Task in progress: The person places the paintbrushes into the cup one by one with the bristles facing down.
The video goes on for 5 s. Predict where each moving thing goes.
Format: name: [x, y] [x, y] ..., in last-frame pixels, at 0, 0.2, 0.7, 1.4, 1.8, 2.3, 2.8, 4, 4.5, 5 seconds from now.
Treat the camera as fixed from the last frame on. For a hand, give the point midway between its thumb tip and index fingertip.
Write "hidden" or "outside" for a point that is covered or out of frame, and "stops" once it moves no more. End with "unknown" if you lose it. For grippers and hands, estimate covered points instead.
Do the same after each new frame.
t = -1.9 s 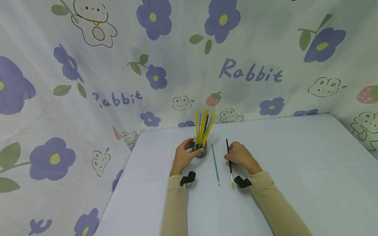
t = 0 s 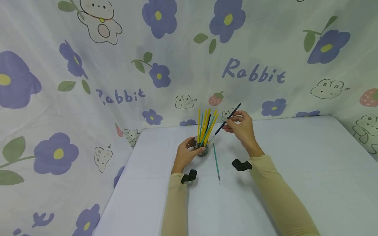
dark blue paintbrush: [225, 123] [222, 123] [213, 123] [207, 129] stops
right hand: [224, 118] [221, 117] [211, 117] [203, 124] [200, 126] [202, 125] [210, 126] [219, 144] [212, 152] [209, 158]

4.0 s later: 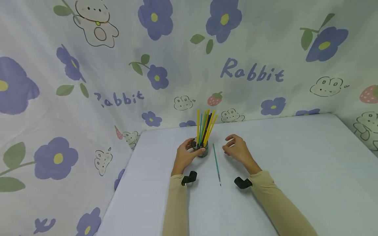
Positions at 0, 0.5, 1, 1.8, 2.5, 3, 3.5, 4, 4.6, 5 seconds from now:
teal paintbrush: [217, 165] [217, 165] [216, 165] [222, 163] [227, 158] [230, 147] [230, 141] [227, 128] [219, 126] [215, 126]
right hand: [219, 144] [212, 153] [209, 159] [216, 166] [221, 152] [226, 143] [227, 136] [224, 125] [215, 121] [211, 122]

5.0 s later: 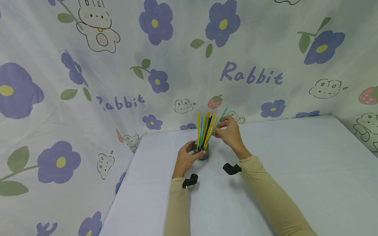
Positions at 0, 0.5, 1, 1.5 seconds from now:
teal paintbrush: [216, 128] [213, 130] [211, 133] [210, 135]
right hand: [211, 125] [208, 127] [206, 130] [204, 133]

